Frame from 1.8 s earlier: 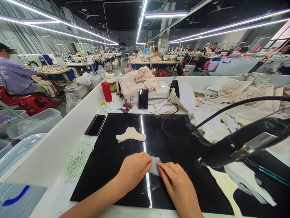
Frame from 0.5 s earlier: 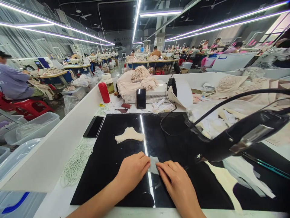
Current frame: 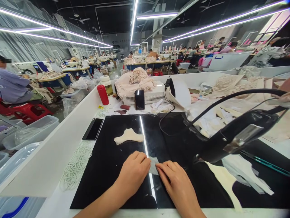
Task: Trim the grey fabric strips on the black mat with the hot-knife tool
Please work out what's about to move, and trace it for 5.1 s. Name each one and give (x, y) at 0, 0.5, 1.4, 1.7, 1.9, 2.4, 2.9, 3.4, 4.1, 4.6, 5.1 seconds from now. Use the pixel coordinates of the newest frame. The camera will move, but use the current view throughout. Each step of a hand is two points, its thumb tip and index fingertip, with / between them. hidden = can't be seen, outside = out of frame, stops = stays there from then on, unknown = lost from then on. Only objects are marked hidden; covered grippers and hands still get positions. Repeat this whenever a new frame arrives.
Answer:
grey fabric piece: (154, 165) (155, 161) (163, 173) (164, 177) stops
black hot-knife tool: (238, 136) (238, 136) (238, 136) (232, 136) (227, 135) (194, 141) (191, 140) (191, 139) (185, 139) (182, 139) (216, 159)
left hand: (148, 163)/(150, 166) (158, 171)/(158, 171) (163, 180)/(160, 173) (165, 185)/(162, 175) (167, 186)/(162, 177) (167, 186)/(162, 179) (167, 188)/(162, 179) (167, 187)/(161, 179) (167, 187)/(162, 178) (167, 188)/(163, 178) (168, 190)/(165, 179)

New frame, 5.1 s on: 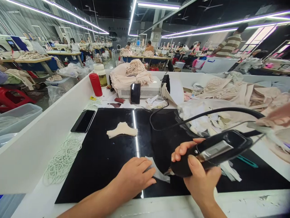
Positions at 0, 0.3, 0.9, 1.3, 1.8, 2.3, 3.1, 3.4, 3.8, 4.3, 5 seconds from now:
grey fabric piece: (155, 169) (154, 170) (158, 172) (152, 162) (152, 162) (152, 162) (140, 171) (140, 173) (138, 174) stops
black hot-knife tool: (212, 153) (234, 160) (223, 160) (228, 161) (225, 160) (227, 164) (177, 151) (171, 149) (168, 148) stops
left hand: (157, 181)/(155, 171) (156, 181)/(154, 171) (159, 183)/(158, 172) (168, 194)/(166, 180) (166, 193)/(167, 182) (165, 192)/(167, 181) (135, 178)/(137, 168) (136, 178)/(136, 169) (135, 178)/(135, 171) (134, 177)/(133, 173) (134, 178)/(132, 176)
right hand: (187, 152)/(194, 141) (204, 157)/(213, 147) (192, 158)/(203, 149) (195, 157)/(207, 149) (194, 157)/(205, 149) (198, 160)/(207, 149) (155, 155)/(165, 140) (150, 154)/(160, 139) (147, 155)/(157, 140) stops

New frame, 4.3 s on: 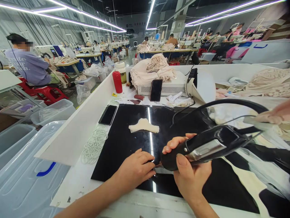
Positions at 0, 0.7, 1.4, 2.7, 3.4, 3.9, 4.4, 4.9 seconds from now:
black hot-knife tool: (205, 148) (206, 149) (206, 151) (206, 151) (204, 149) (198, 150) (193, 151) (187, 152)
left hand: (156, 171)/(154, 168) (155, 173)/(153, 170) (153, 178)/(154, 173) (153, 173)/(155, 173) (154, 175)/(154, 174) unknown

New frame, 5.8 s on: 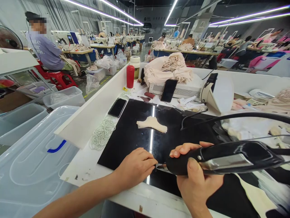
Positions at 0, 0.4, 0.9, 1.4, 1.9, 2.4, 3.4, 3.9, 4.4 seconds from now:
grey fabric piece: (165, 169) (173, 171) (176, 171) (173, 169) (172, 170) (168, 171) (168, 161) (167, 166) (168, 167)
black hot-knife tool: (224, 159) (263, 168) (259, 164) (238, 155) (239, 157) (241, 165) (273, 167) (251, 161) (260, 168)
left hand: (154, 165)/(158, 165) (157, 174)/(157, 175) (164, 176)/(178, 165) (162, 184)/(176, 163) (162, 183)/(176, 164) (162, 185)/(178, 161) (153, 145)/(163, 150) (171, 189)/(177, 163) (172, 189)/(177, 163)
right hand: (187, 154)/(199, 145) (219, 157)/(233, 148) (217, 156)/(232, 150) (203, 150)/(217, 143) (203, 151)/(216, 144) (202, 158)/(213, 148) (229, 157)/(244, 151) (213, 153)/(231, 147) (216, 158)/(230, 151)

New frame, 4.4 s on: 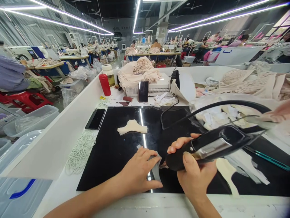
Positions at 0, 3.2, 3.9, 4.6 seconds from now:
black hot-knife tool: (210, 147) (211, 137) (217, 152) (221, 153)
left hand: (162, 189)/(162, 161) (152, 171)/(158, 168) (154, 179)/(161, 169) (153, 186)/(163, 170)
right hand: (182, 148)/(191, 138) (187, 144)/(200, 140) (188, 155)/(198, 142) (190, 153)/(200, 142)

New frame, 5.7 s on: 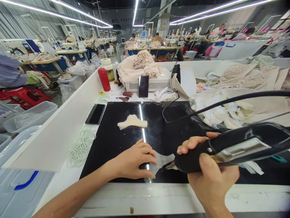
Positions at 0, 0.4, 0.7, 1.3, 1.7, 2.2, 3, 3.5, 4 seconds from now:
grey fabric piece: (159, 161) (162, 161) (162, 161) (162, 160) (157, 161) (155, 159) (149, 156) (150, 155) (147, 151)
black hot-knife tool: (233, 148) (233, 142) (229, 142) (240, 140) (237, 140) (257, 125) stops
left hand: (155, 180)/(159, 167) (159, 184)/(165, 164) (159, 184)/(165, 164) (158, 184)/(165, 165) (152, 159)/(156, 150) (148, 156)/(151, 155) unknown
right hand: (196, 149)/(206, 135) (198, 144)/(210, 133) (196, 142)/(208, 133) (205, 139)/(219, 131) (201, 138)/(217, 130) (213, 137)/(233, 127) (149, 151)/(153, 151) (150, 151)/(154, 151) (154, 153)/(156, 152)

